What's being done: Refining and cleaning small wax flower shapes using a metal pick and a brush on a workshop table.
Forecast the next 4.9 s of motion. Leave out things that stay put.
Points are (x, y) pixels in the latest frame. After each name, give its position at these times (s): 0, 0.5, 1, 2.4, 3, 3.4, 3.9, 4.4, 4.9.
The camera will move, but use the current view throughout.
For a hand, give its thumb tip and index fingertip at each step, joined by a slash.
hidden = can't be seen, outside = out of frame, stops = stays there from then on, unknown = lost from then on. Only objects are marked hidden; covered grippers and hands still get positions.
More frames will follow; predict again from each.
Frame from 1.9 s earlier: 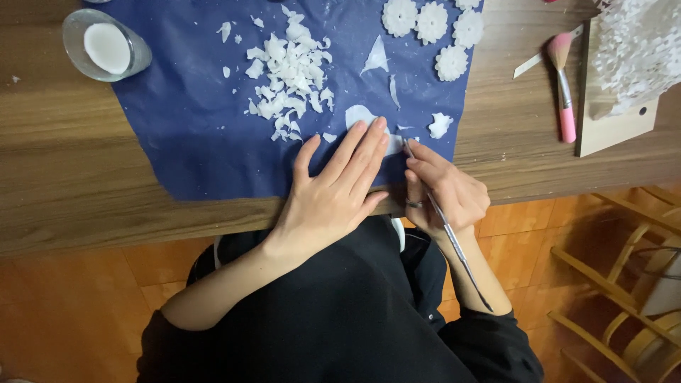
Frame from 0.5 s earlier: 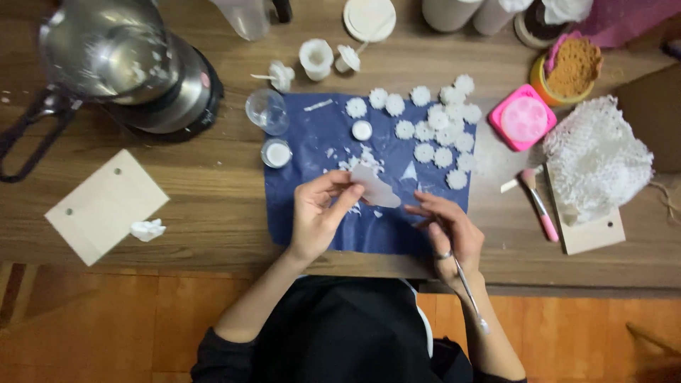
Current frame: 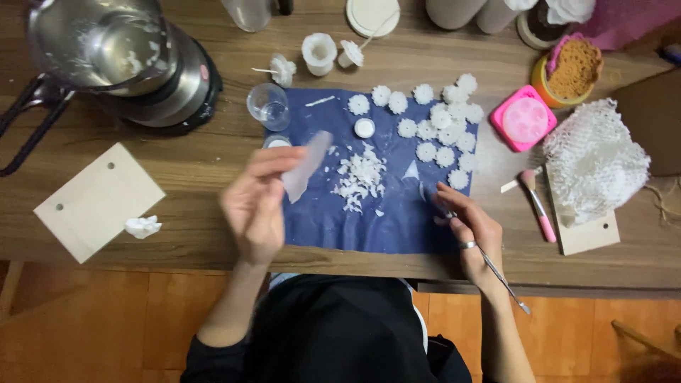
metal pick tool: (486, 260) (441, 249) (444, 255) (491, 261) (481, 241) (457, 231) (450, 225) (442, 223) (443, 231)
thin translucent wax sheet: (305, 167) (328, 160) (354, 191) hidden (137, 54) stops
small jagged wax scrap: (455, 217) (455, 217) (455, 217) (455, 217) (452, 217) (431, 215) (425, 202) (422, 208) (422, 212)
left hand: (282, 183)/(300, 162) (316, 188)/(288, 152) (341, 212)/(331, 188) (167, 72)/(181, 92) (416, 219)/(425, 169) (418, 220)/(440, 199) (417, 220)/(418, 187) (420, 199)/(417, 201) (416, 202)/(411, 206)
right hand: (455, 217)/(437, 195) (395, 221)/(398, 190) (367, 213)/(365, 212) (461, 223)/(462, 210) (452, 232)/(462, 211) (435, 220)/(440, 208) (428, 212)/(434, 198) (428, 204)/(429, 207) (426, 221)/(425, 207)

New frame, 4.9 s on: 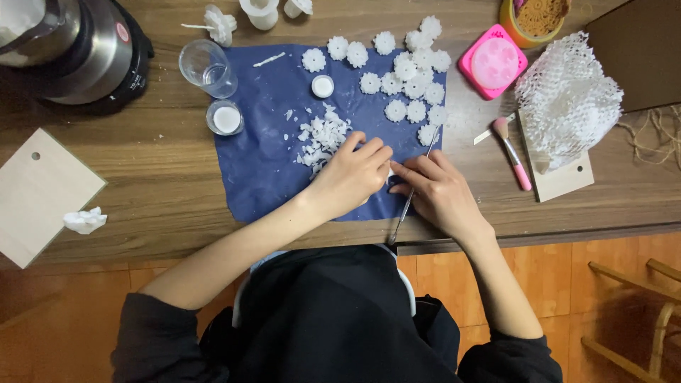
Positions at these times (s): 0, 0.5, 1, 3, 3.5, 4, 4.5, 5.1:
metal pick tool: (413, 190) (411, 196) (411, 164) (403, 173) (400, 172) (398, 176) (410, 195) (414, 201)
left hand: (383, 162)/(378, 168) (383, 160)/(376, 164) (381, 142)/(389, 144) outside (360, 153)/(358, 153) (372, 162)/(364, 159) (256, 93)/(251, 100) outside
right hand: (394, 182)/(392, 167) (397, 159)/(398, 164) (399, 133)/(396, 140) (385, 158)/(391, 160) (388, 159)/(394, 158) (383, 161)/(389, 162) (394, 176)/(404, 168) (395, 183)/(402, 170)

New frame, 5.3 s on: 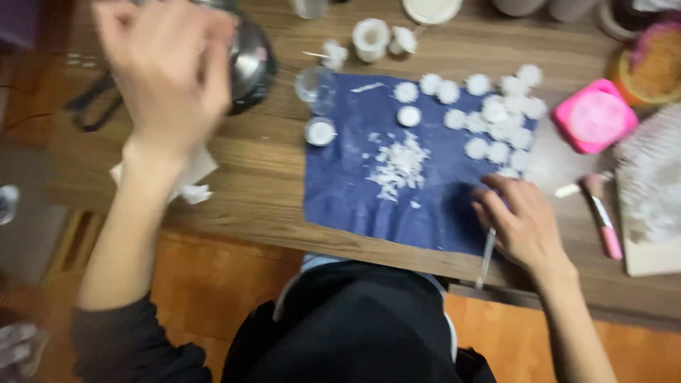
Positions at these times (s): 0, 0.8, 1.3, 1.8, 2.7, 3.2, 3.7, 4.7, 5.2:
metal pick tool: (492, 236) (487, 228) (489, 226) (496, 230) (496, 229) (497, 230) (495, 226) (464, 215) (445, 195)
pile of white wax shavings: (398, 165) (404, 161) (400, 142) (397, 136) (395, 159) (403, 169) (403, 169) (403, 169) (395, 172)
left hand: (217, 27)/(227, 37) (429, 165)/(420, 146) (408, 112)/(417, 119) (401, 104)/(418, 123) (388, 111)/(375, 155) (226, 7)/(228, 52) (204, 24)/(201, 5) (415, 201)/(398, 122) (406, 215)/(403, 144)
right hand: (476, 203)/(479, 195) (467, 208)/(468, 195) (468, 208)/(470, 196) (469, 207)/(471, 197) (468, 208)/(470, 198) (472, 208)/(474, 200) (470, 207)/(471, 200) (430, 197)/(446, 144) (402, 200)/(411, 136)

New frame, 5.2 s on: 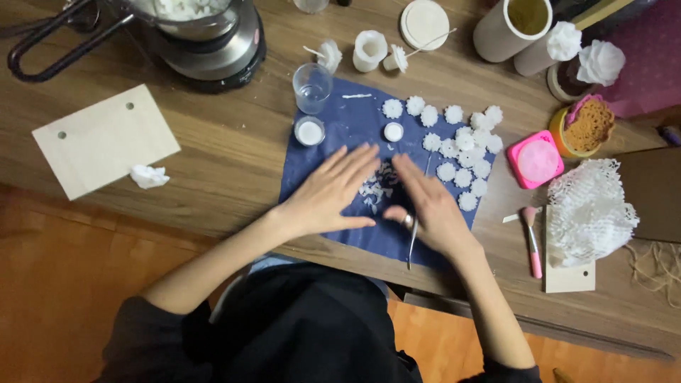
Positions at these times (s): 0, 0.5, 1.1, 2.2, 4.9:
metal pick tool: (417, 213) (415, 228) (417, 214) (440, 238) (433, 257)
left hand: (375, 226)/(382, 159) (373, 208)/(382, 160) (383, 220)/(395, 160) (379, 214)/(396, 172) outside/(336, 8)
right hand: (377, 213)/(392, 153) (378, 224)/(387, 172) (388, 208)/(399, 181) (416, 222)/(419, 207) (418, 239)/(415, 221)

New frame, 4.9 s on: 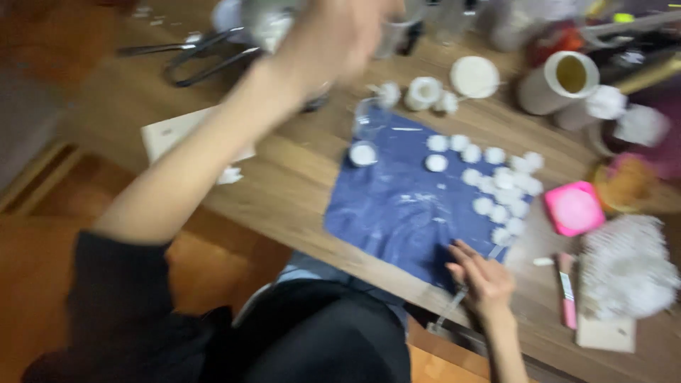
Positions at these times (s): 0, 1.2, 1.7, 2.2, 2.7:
metal pick tool: (465, 287) (457, 252) (453, 254) (462, 236) (462, 238)
left hand: (404, 51)/(406, 58) (405, 223)/(432, 186) (412, 218)/(426, 199) (426, 222)/(428, 212) (428, 213)/(421, 214)
right hand: (451, 267)/(449, 251) (430, 239)/(444, 199) (431, 231)/(435, 207) (440, 219)/(441, 202) (439, 222)/(439, 209)

